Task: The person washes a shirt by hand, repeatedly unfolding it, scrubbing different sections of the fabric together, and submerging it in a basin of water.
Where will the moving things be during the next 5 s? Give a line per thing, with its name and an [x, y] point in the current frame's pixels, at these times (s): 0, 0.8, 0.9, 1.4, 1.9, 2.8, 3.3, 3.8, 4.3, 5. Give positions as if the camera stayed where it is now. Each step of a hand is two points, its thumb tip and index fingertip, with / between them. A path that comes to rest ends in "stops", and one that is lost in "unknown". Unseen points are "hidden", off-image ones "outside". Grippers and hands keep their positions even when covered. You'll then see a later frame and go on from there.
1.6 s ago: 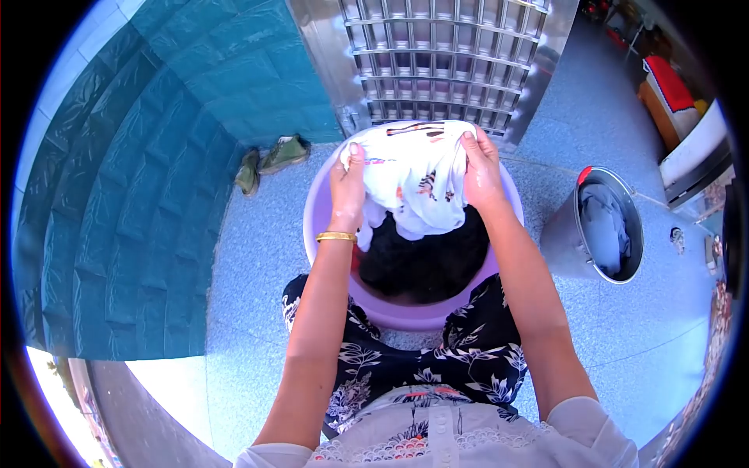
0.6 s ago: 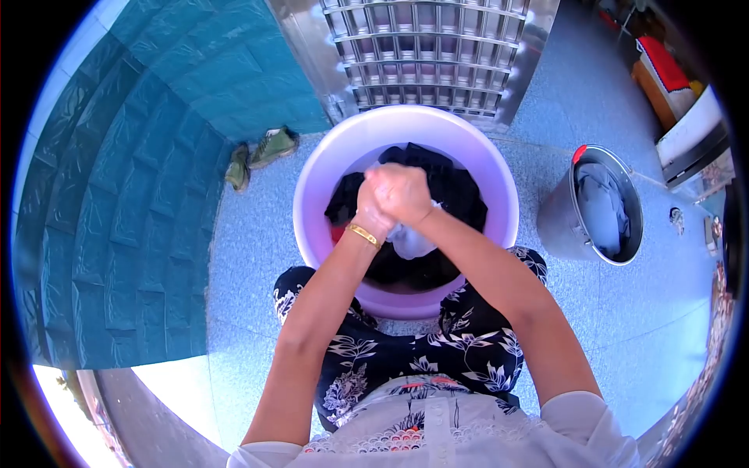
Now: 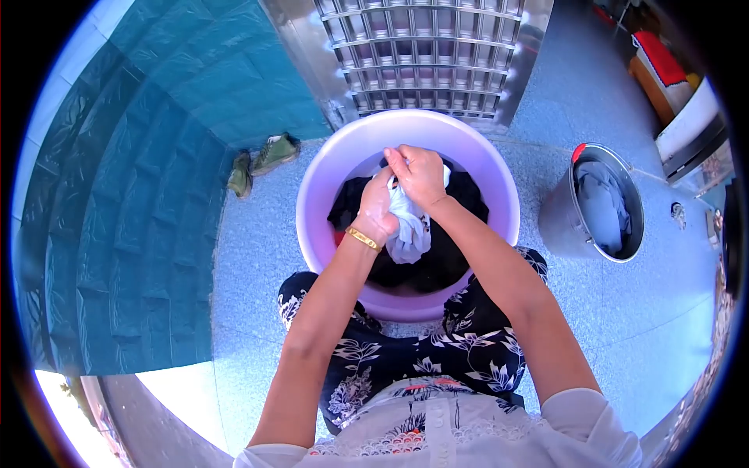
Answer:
white patterned garment: [408, 218] [408, 178] [420, 192] [404, 230] [413, 205] [383, 178] [414, 165] [411, 188] [349, 180] [382, 140]
left hand: [394, 161]/[407, 167] [350, 147]/[370, 133] [354, 155]/[371, 150] [382, 168]/[390, 173] [396, 177]/[380, 173] [341, 142]/[360, 139] [383, 168]/[371, 173] [415, 177]/[408, 149] [306, 137]/[306, 127] [255, 100]/[265, 96]
right hand: [389, 150]/[402, 159] [420, 133]/[426, 108] [368, 177]/[367, 156] [384, 170]/[390, 177] [422, 134]/[410, 150] [419, 133]/[417, 141] [477, 95]/[474, 93] [429, 124]/[423, 123] [407, 225]/[395, 218] [496, 65]/[493, 58]

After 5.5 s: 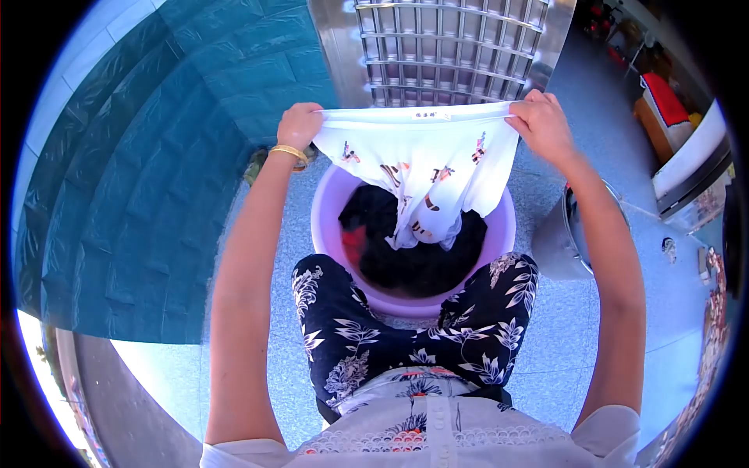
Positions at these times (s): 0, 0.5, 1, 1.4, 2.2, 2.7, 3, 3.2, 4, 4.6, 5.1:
white patterned garment: [419, 164] [421, 183] [434, 197] [427, 214] [433, 217] [436, 216] [427, 216] [425, 216] [403, 212] [408, 241] [411, 244]
left hand: [313, 116]/[317, 112] [346, 137]/[356, 143] [368, 140]/[380, 148] [415, 171]/[417, 163] [386, 165]/[415, 172] [392, 164]/[421, 173] [379, 163]/[403, 173] [378, 163]/[402, 172] [366, 160]/[383, 162] [371, 184]/[388, 189] [377, 185]/[397, 189]
right hand: [512, 121]/[516, 121] [524, 134]/[528, 137] [498, 158]/[498, 159] [418, 195]/[403, 182] [492, 295]/[495, 300] [495, 291]/[496, 297] [539, 236]/[537, 241] [527, 177]/[525, 183] [404, 173]/[404, 180] [379, 179]/[389, 183] [388, 171]/[394, 176]

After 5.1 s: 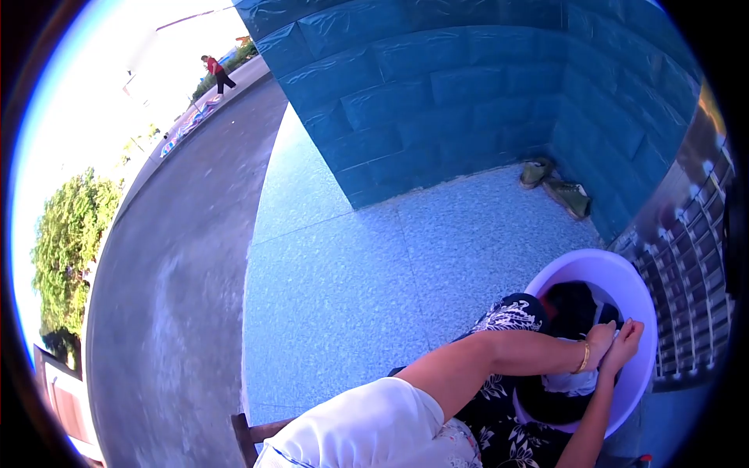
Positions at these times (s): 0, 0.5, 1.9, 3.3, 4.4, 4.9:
white patterned garment: [578, 374] [575, 376] [590, 359] [594, 361] [591, 374] [593, 372]
left hand: [613, 315]/[614, 333] [621, 323]/[616, 332] [623, 289]/[624, 307] [620, 296]/[622, 312] [620, 340]/[620, 349] [627, 335]/[629, 343]
right hand: [630, 320]/[628, 327] [630, 320]/[626, 327] [629, 329]/[628, 328] [647, 332]/[642, 329] [638, 327]/[629, 338] [637, 328]/[628, 335]

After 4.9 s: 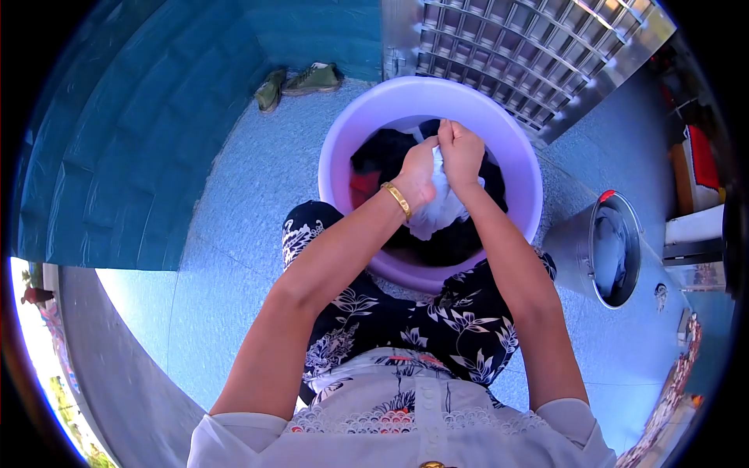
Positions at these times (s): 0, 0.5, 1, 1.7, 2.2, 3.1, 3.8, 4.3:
white patterned garment: [440, 199] [440, 205] [460, 195] [452, 191] [455, 172] [478, 205] [479, 205] [456, 196]
left hand: [441, 137]/[450, 142] [432, 137]/[441, 139] [419, 131]/[418, 143] [455, 134]/[469, 145] [444, 108]/[436, 115] [420, 127]/[438, 130] [452, 137]/[468, 143] [450, 135]/[458, 142]
right hand: [442, 123]/[442, 136] [424, 129]/[428, 141] [399, 153]/[410, 162] [467, 114]/[466, 130] [459, 131]/[458, 136] [437, 139]/[438, 151] [469, 133]/[464, 142] [461, 123]/[458, 138]

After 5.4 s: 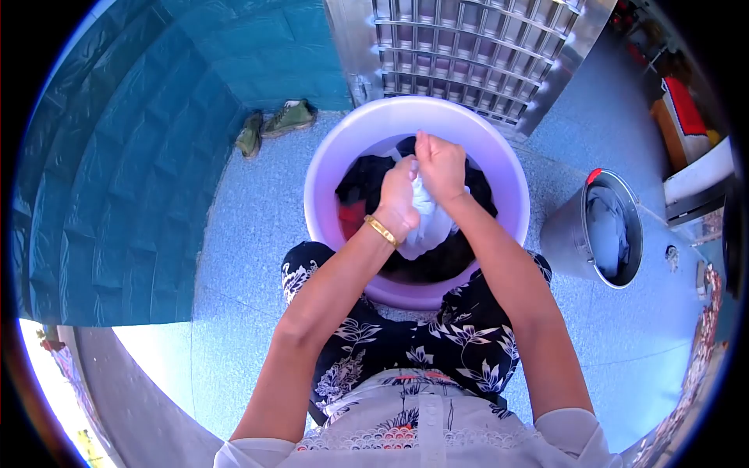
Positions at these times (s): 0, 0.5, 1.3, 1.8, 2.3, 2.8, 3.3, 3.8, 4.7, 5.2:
white patterned garment: [426, 216] [430, 210] [413, 197] [419, 181] [436, 183] [443, 210] [425, 219] [426, 214] [423, 219] [439, 215]
left hand: [411, 153]/[420, 161] [422, 159]/[421, 170] [356, 127]/[383, 129] [386, 129]/[386, 124] [425, 160]/[416, 159] [383, 148]/[397, 162] [402, 152]/[411, 157] [421, 148]/[432, 155] [402, 155]/[407, 164] [402, 152]/[404, 160]
right hand: [414, 138]/[420, 157] [427, 133]/[431, 152] [412, 146]/[417, 176] [444, 135]/[437, 131] [499, 104]/[486, 111] [379, 188]/[391, 189] [395, 154]/[402, 168] [413, 141]/[422, 154] [402, 143]/[408, 163] [399, 154]/[406, 170]

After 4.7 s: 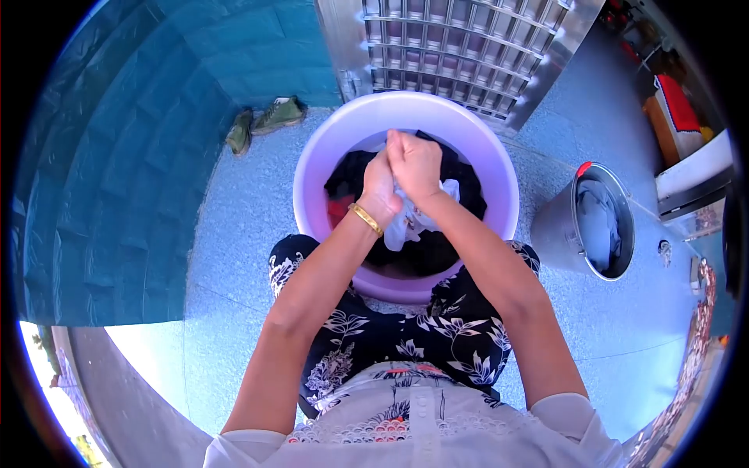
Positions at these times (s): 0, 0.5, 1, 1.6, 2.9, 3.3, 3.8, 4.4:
white patterned garment: [410, 211] [426, 206] [411, 191] [415, 166] [413, 216] [414, 208] [427, 175] [412, 187]
left hand: [389, 147]/[394, 156] [389, 145]/[390, 152] [371, 119]/[378, 135] [382, 124]/[380, 124] [397, 140]/[409, 144] [395, 140]/[397, 152] [420, 139]/[408, 144] [380, 124]/[381, 120]
right hand: [388, 135]/[394, 154] [384, 145]/[392, 161] [409, 174]/[413, 171] [443, 110]/[444, 105] [389, 145]/[396, 154] [370, 170]/[375, 173] [446, 130]/[440, 122] [402, 145]/[402, 145]

